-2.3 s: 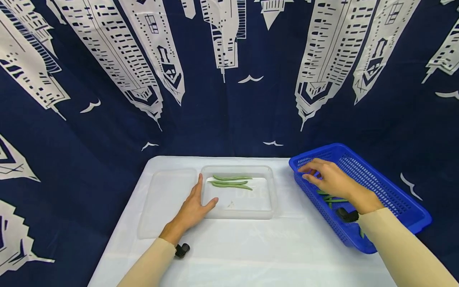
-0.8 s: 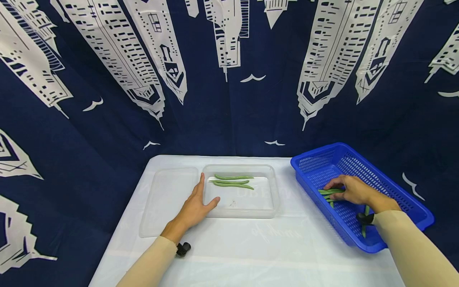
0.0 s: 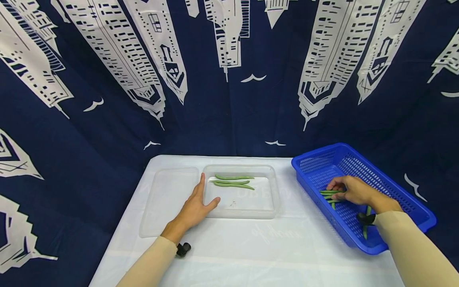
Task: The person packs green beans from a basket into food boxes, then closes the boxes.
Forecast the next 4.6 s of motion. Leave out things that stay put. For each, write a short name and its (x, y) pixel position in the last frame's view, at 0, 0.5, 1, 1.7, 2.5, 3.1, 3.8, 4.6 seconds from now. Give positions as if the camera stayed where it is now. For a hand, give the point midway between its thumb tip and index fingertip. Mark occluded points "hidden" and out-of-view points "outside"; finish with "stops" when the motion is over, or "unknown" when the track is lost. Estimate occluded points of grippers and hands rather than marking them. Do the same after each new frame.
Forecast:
green bean: (336, 192) (336, 192) (337, 190) (331, 179) (316, 174) (297, 173) (286, 175) (273, 177)
right hand: (335, 195) (336, 194) (336, 190) (329, 177) (313, 172) (299, 171) (286, 174) (273, 175)

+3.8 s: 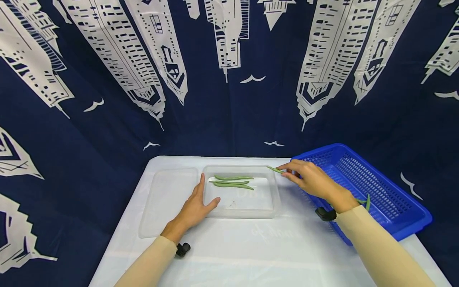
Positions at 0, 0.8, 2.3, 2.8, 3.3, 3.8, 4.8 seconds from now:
green bean: (285, 174) (272, 176) (241, 187) (235, 192) (236, 200) stops
right hand: (285, 173) (272, 175) (239, 185) (234, 192) (237, 189) (246, 186) (279, 172)

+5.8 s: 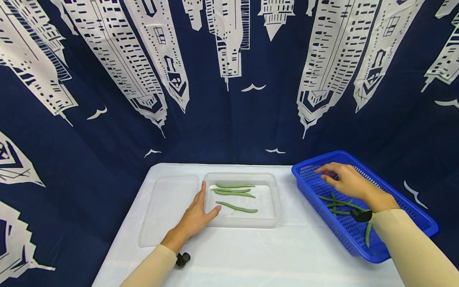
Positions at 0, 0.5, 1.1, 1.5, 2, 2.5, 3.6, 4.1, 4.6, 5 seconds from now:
green bean: (344, 203) (344, 203) (344, 203) (344, 203) (340, 202) (340, 203) (341, 201) (340, 193) (334, 185) (325, 180)
right hand: (322, 176) (330, 184) (330, 190) (331, 200) (330, 203) (339, 201) (346, 199) (341, 193) (333, 185) (325, 179)

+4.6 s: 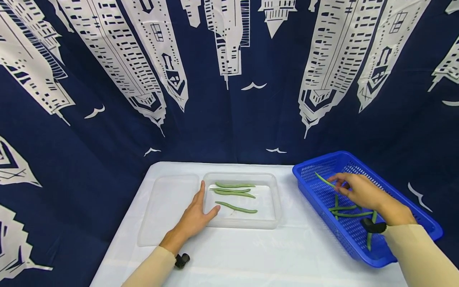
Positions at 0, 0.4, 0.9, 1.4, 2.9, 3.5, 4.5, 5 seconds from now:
green bean: (336, 187) (326, 182) (312, 181) (293, 183) (242, 191) (237, 197) (238, 203) (238, 203)
right hand: (335, 186) (327, 180) (313, 181) (295, 183) (243, 191) (238, 198) (244, 194) (261, 186)

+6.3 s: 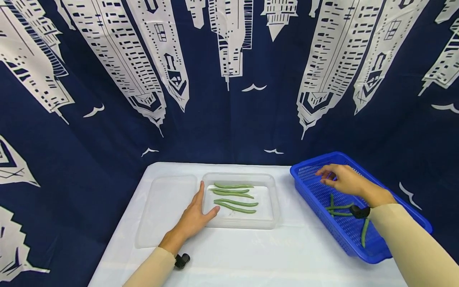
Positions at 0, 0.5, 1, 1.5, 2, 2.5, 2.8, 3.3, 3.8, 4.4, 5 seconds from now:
green bean: (341, 207) (341, 207) (340, 207) (339, 207) (335, 198) (327, 185) (319, 179) (306, 175) (289, 177) (271, 181) (255, 184)
right hand: (323, 180) (335, 201) (339, 209) (340, 210) (341, 199) (334, 187) (328, 182) (315, 178) (298, 180) (279, 182) (263, 185)

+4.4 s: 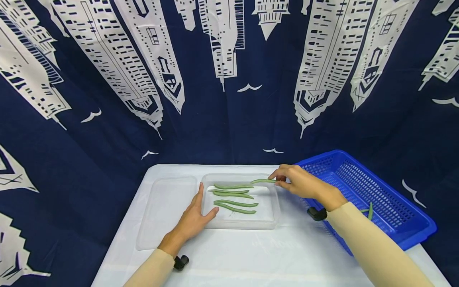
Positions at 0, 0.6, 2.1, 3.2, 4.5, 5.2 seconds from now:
green bean: (268, 181) (253, 185) (232, 197) stops
right hand: (278, 182) (262, 185) (239, 196) (258, 191) (328, 194) (343, 213)

